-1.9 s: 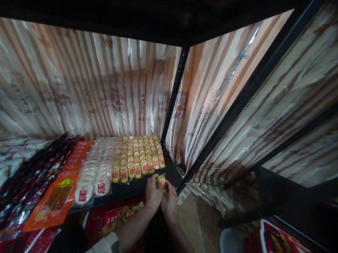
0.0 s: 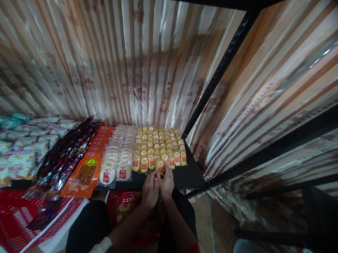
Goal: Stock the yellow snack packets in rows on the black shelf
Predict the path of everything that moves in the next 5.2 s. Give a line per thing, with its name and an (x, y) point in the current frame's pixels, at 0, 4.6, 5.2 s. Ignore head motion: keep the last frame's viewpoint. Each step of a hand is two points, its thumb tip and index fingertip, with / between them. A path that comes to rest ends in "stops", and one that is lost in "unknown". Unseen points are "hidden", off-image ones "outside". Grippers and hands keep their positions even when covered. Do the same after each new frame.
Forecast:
yellow snack packet: hidden (139, 204) (138, 180)
left hand: (155, 179)/(157, 172) (132, 208)/(136, 205) (135, 188)/(135, 179)
right hand: (159, 171)/(164, 163) (140, 211)/(140, 205) (140, 187)/(143, 179)

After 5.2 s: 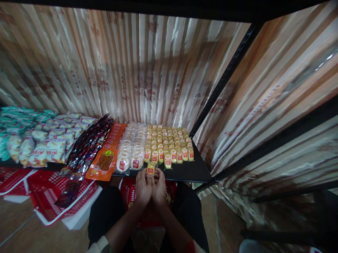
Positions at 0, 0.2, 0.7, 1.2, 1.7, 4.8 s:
yellow snack packet: (151, 169) (149, 166) (148, 161) stops
left hand: (148, 175)/(147, 169) (148, 172)/(146, 166) (146, 170)/(146, 165) (147, 172)/(149, 166) (147, 172)/(149, 166) (146, 202)/(148, 201)
right hand: (152, 175)/(154, 169) (152, 170)/(154, 165) (151, 167)/(152, 164) (151, 167)/(150, 163) (151, 169)/(149, 162) (150, 203)/(150, 194)

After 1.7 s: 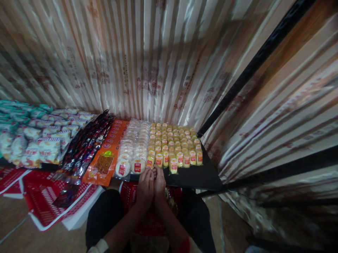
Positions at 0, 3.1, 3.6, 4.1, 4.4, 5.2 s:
yellow snack packet: hidden (151, 202) (155, 203) (155, 200) (160, 201) (162, 196)
left hand: (150, 178)/(153, 170) (148, 208)/(150, 207) (150, 208)/(153, 204) (153, 209)/(154, 198) (156, 209)/(157, 196) (154, 198)/(151, 186)
right hand: (155, 174)/(152, 166) (152, 210)/(153, 199) (156, 211)/(157, 200) unknown

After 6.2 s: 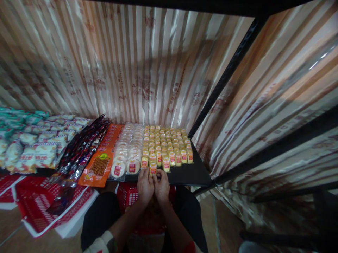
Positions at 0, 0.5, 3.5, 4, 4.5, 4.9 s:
yellow snack packet: hidden hidden hidden (148, 201) (155, 199) (161, 183)
left hand: (149, 176)/(149, 168) (149, 176)/(148, 166) (148, 199)/(152, 200) (148, 203)/(147, 199) (154, 206)/(154, 195) (159, 191)/(158, 185)
right hand: (155, 174)/(155, 172) (155, 173)/(156, 170) (154, 195)/(153, 192) (150, 206)/(151, 204) (157, 207)/(156, 201) (163, 193)/(164, 185)

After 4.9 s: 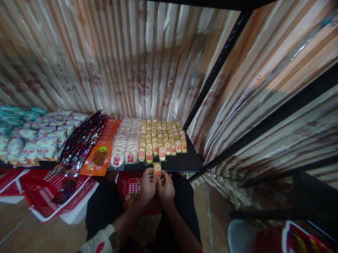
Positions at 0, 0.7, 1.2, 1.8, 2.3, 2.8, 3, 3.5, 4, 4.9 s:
yellow snack packet: (157, 170) (158, 159) (157, 158) stops
left hand: (155, 176)/(155, 171) (155, 167)/(155, 159) (155, 165)/(153, 157) (155, 164)/(154, 157) (156, 166)/(157, 160) (156, 167)/(155, 160) (156, 167)/(155, 160) (158, 169)/(156, 161) (157, 168)/(156, 161) (159, 170)/(159, 163)
right hand: (159, 178)/(160, 172) (160, 166)/(161, 159) (159, 166)/(160, 158) (159, 166)/(157, 159) (159, 164)/(156, 160) (166, 159)/(167, 153) (164, 158)/(165, 152) (164, 160)/(164, 153) stops

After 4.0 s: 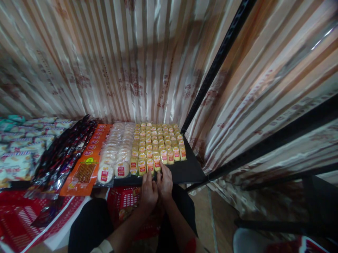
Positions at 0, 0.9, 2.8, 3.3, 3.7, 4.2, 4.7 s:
yellow snack packet: hidden hidden hidden hidden hidden (150, 193) (166, 180)

